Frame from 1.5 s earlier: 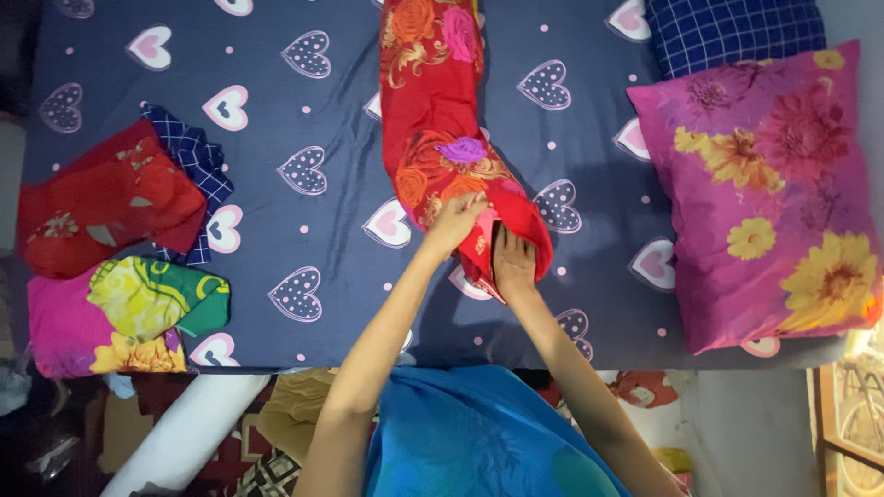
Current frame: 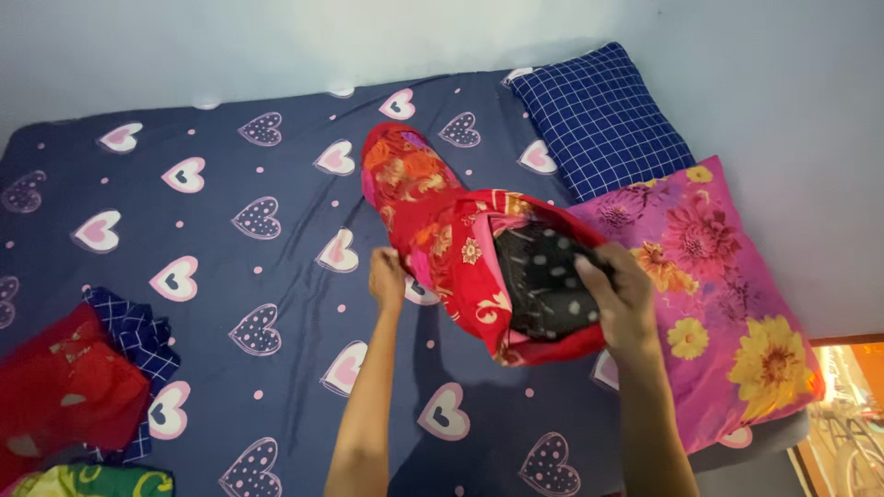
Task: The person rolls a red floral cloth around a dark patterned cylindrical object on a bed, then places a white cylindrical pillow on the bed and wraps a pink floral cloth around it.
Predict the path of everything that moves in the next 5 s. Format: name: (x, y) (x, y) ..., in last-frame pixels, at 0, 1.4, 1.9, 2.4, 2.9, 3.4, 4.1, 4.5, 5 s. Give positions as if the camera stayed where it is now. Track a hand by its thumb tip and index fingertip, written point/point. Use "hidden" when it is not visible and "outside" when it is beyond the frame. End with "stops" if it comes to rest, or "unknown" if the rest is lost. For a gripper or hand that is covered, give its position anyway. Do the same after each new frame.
bolster in red floral cover: (449, 242) (435, 252) (417, 270) (434, 290) (463, 283) (482, 273) (459, 299) (454, 300) (412, 328)
left hand: (396, 246)/(392, 247) (401, 329)/(392, 318) (416, 302)/(409, 289) (503, 352)/(508, 333) (408, 259)/(395, 263) (427, 245)/(411, 237) (347, 331)/(343, 329) (308, 345)/(285, 347) (242, 390)/(246, 383)
right hand: (582, 266)/(585, 274) (513, 269)/(509, 259) (530, 280)/(510, 278) (534, 368)/(528, 348) (549, 354)/(567, 319) (564, 297)/(558, 282) (540, 307)/(542, 283) (443, 336)/(439, 320) (383, 388)/(379, 384)

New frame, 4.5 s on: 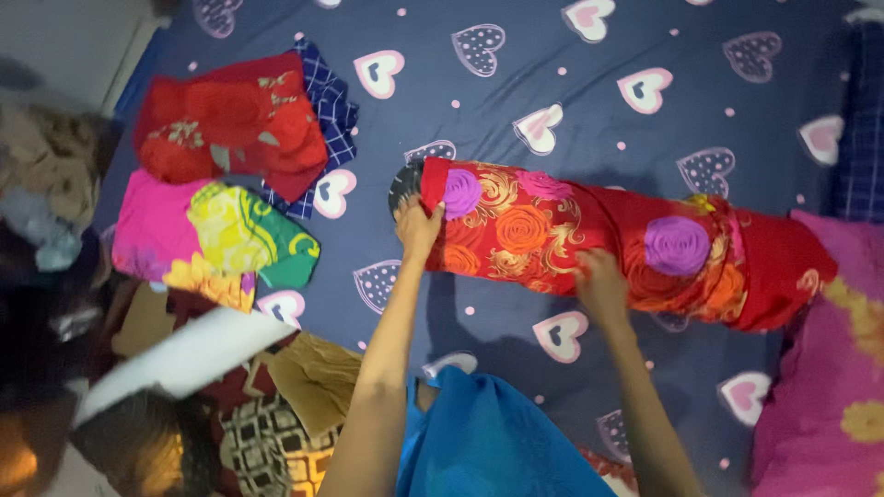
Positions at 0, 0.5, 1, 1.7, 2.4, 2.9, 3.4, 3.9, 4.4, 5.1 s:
bolster in red floral cover: (610, 244) (558, 249) (542, 208) (511, 219) (478, 224) (547, 166) (522, 151) (530, 196) (533, 201) (572, 218)
left hand: (442, 205)/(420, 195) (381, 216)/(383, 210) (361, 158)/(357, 169) (344, 150)/(353, 145) (332, 155)/(339, 154) (326, 33)/(329, 27) (262, 54)/(245, 54) (441, 153)/(441, 124) (551, 223)/(562, 189) (536, 189)/(534, 169)
right hand: (575, 271)/(580, 253) (493, 283)/(489, 277) (474, 238)/(493, 238) (427, 235)/(430, 242) (645, 251)/(660, 245) (697, 267)/(712, 263) (793, 309)/(781, 314) (747, 316)/(746, 317) (722, 284)/(731, 290) (595, 258)/(628, 222)

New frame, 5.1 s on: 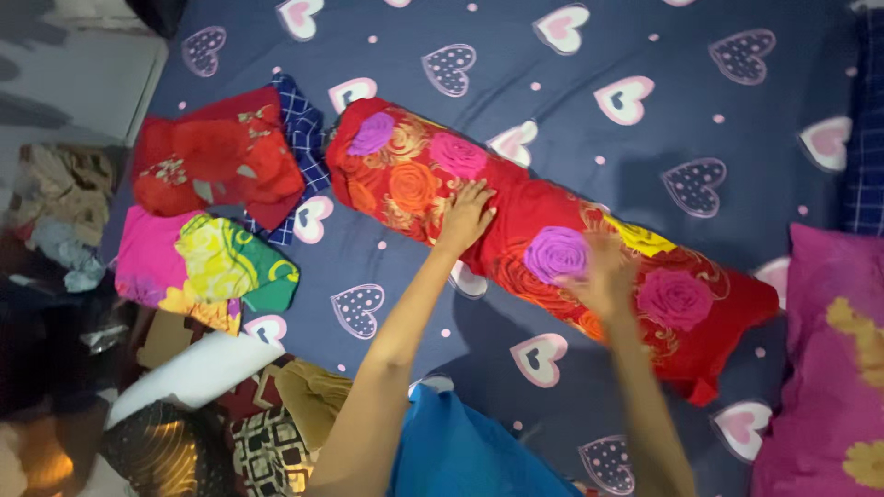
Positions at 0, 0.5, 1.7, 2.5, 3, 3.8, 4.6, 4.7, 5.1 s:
bolster in red floral cover: (532, 237) (540, 263) (429, 268) (419, 283) (375, 310) (414, 278) (505, 236) (510, 238) (534, 241)
left hand: (493, 209)/(490, 189) (364, 166)/(350, 154) (295, 207)/(296, 229) (296, 215)/(288, 212) (213, 282)/(229, 272) (392, 249)/(387, 231) (423, 245)/(419, 242) (438, 252)/(434, 250) (516, 214)/(511, 187)
right hand: (559, 278)/(590, 238) (558, 335)/(561, 314) (317, 243)/(323, 205) (317, 270)/(316, 257) (279, 313)/(295, 310) (604, 308)/(648, 301) (703, 365)/(721, 350) (712, 369)/(733, 360) (700, 292)/(731, 285)

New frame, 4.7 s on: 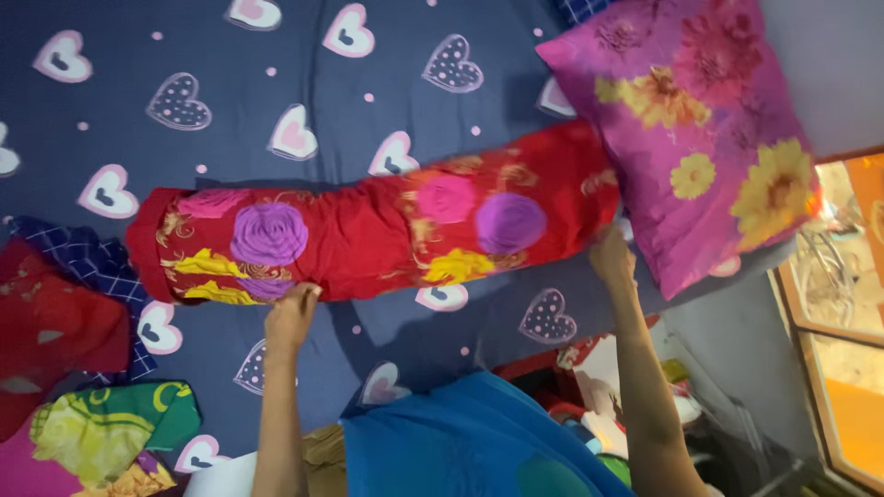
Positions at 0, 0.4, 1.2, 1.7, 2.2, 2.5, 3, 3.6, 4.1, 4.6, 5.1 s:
bolster in red floral cover: (376, 232) (397, 222) (430, 216) (435, 212) (416, 230) (404, 245) (374, 250) (398, 227) (388, 218) (378, 211) (374, 216)
left hand: (316, 286)/(312, 285) (366, 209)/(347, 187) (285, 194)/(278, 190) (228, 225)/(219, 225) (241, 272)/(239, 283) (207, 270)/(195, 255) (265, 255)/(271, 241) (186, 264)/(197, 258) (183, 284)/(182, 286) (297, 213)/(270, 185) (380, 224)/(361, 197)
right hand: (595, 240)/(606, 223) (552, 185)/(572, 166) (575, 184)/(585, 175) (339, 231)/(333, 213) (225, 234)/(251, 231) (232, 254)/(249, 258) (134, 271)/(146, 279) (256, 245)/(252, 235) (474, 241)/(473, 236) (565, 215)/(585, 205) (575, 192)/(597, 176)

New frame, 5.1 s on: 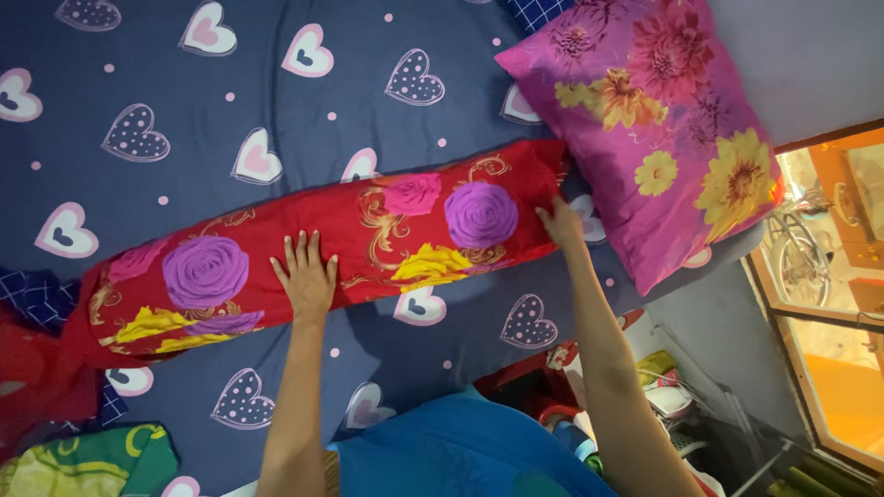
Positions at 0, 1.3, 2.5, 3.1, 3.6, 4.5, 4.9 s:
bolster in red floral cover: (329, 248) (337, 230) (367, 96) (379, 86) (358, 93) stops
left hand: (335, 256)/(313, 231) (225, 262)/(211, 262) (311, 113)/(275, 82) (332, 116)/(284, 83) (316, 176)/(268, 145) outside outside
right hand: (535, 202)/(557, 184) (480, 202)/(471, 198) (529, 88)/(576, 80) (502, 42)/(537, 5) (463, 121)/(486, 63) outside/(100, 468) outside

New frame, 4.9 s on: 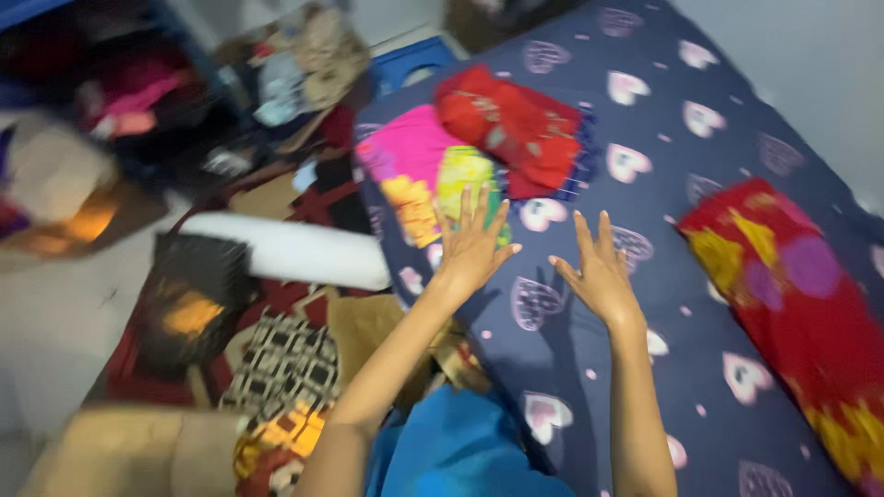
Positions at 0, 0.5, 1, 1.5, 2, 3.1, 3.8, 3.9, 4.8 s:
white cylindrical pillow: (287, 254) (287, 254) (287, 254) (287, 254) (287, 254) (287, 254) (332, 263) (331, 259) (295, 237)
left hand: (518, 250)/(505, 201) (406, 269)/(375, 232) (375, 301)/(338, 276) (347, 310)/(311, 291) (312, 295)/(262, 276) (309, 283)/(275, 268) (358, 304)/(340, 292) (362, 307)/(344, 296) (306, 292)/(293, 291)
right hand: (551, 264)/(581, 215) (431, 265)/(433, 214) (396, 295)/(386, 247) (374, 300)/(357, 258) (336, 287)/(316, 242) (336, 278)/(330, 253) (393, 285)/(404, 272) (394, 279)/(407, 265) (281, 229)/(287, 231)

